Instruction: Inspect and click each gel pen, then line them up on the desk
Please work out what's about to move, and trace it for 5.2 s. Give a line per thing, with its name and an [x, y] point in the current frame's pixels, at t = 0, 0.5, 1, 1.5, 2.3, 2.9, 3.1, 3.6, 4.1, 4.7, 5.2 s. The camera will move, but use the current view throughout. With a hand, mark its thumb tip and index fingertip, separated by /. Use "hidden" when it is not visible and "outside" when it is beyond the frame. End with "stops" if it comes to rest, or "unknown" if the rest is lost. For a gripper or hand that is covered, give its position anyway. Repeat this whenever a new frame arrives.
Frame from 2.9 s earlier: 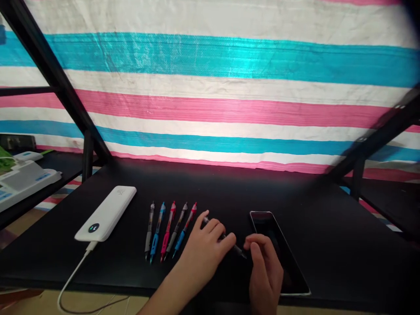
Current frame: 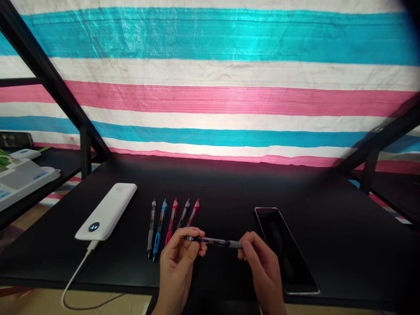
left hand: [197, 241]/[197, 235] [194, 239]/[193, 234] [192, 238]/[192, 233] [192, 237]/[192, 233] [190, 237]/[189, 233] [194, 237]/[192, 234] [199, 238]/[197, 236] [198, 237]/[199, 236] [192, 235]/[192, 233] stops
right hand: [245, 238]/[243, 258] [243, 238]/[238, 250] [241, 239]/[238, 251] [238, 239]/[235, 244] [265, 241]/[262, 243] [262, 244]/[258, 245] [247, 246]/[245, 243] [243, 240]/[242, 262] [239, 241]/[234, 248] [236, 244]/[237, 236] [233, 245]/[232, 249]

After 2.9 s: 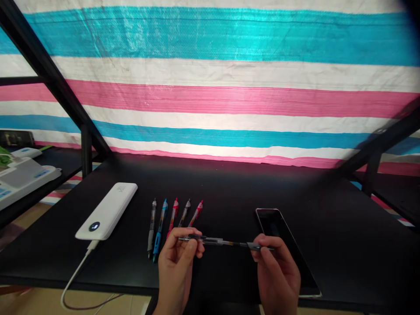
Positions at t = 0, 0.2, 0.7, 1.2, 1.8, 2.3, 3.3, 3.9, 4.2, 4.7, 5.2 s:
grey-grip gel pen: [222, 242] [220, 244] [219, 247] [214, 242] [213, 242] [212, 243] [211, 245] [205, 241] [208, 247] [208, 241] [202, 228]
left hand: [194, 238]/[192, 235] [200, 239]/[198, 237] [199, 238]/[200, 237] [193, 236]/[193, 234] [193, 238]/[192, 234] [191, 235]/[192, 233] [191, 235]/[190, 232] [200, 214]/[195, 196] [206, 218]/[200, 206] [204, 211]/[197, 202] [201, 200]/[194, 190]
right hand: [263, 246]/[259, 246] [248, 247]/[246, 244] [244, 242]/[243, 264] [241, 243]/[235, 249] [237, 246]/[238, 237] [234, 247]/[233, 250] [233, 250]/[229, 254] [246, 240]/[235, 249] stops

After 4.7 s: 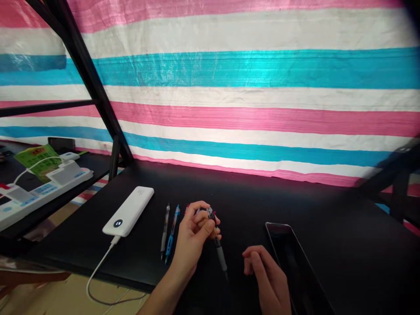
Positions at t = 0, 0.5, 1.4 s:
grey-grip gel pen: [219, 246] [213, 233] [217, 219]
left hand: [216, 217]/[208, 208] [213, 206]/[206, 197] [215, 219]/[221, 206]

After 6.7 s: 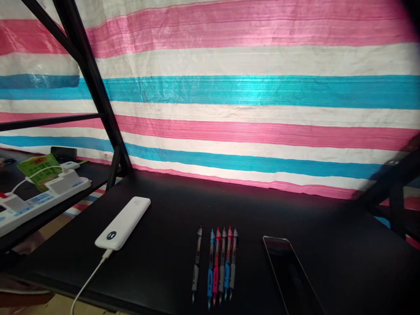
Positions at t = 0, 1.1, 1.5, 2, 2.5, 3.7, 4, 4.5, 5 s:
grey-grip gel pen: [197, 263] [200, 265] [212, 260] [215, 271] stops

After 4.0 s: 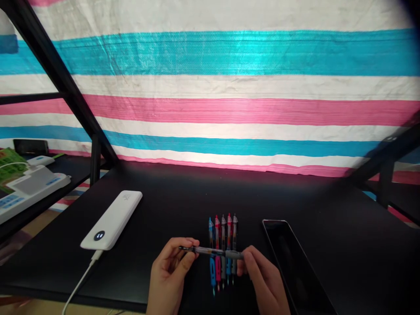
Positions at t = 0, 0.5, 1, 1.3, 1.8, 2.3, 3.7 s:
left hand: [197, 249]/[190, 246] [196, 249]/[190, 247] [194, 247]/[189, 244] [189, 246]/[186, 241] [188, 244]/[184, 241] [199, 248]/[194, 247] [191, 247]/[189, 241]
right hand: [247, 249]/[242, 276] [247, 250]/[240, 265] [246, 252]/[243, 259] [266, 252]/[261, 252] [268, 253]/[264, 252] [244, 257]/[241, 255] [240, 259]/[237, 276]

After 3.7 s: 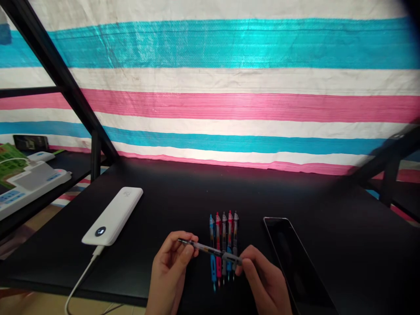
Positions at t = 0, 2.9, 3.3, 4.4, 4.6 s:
grey-grip gel pen: [213, 251] hidden hidden [146, 267] [145, 262]
left hand: [192, 244]/[189, 238] [175, 213]/[166, 203] [174, 210]/[164, 197] [172, 218]/[170, 208] [171, 218]/[170, 207]
right hand: [240, 257]/[238, 273] [249, 253]/[242, 284] [246, 252]/[241, 282] unknown

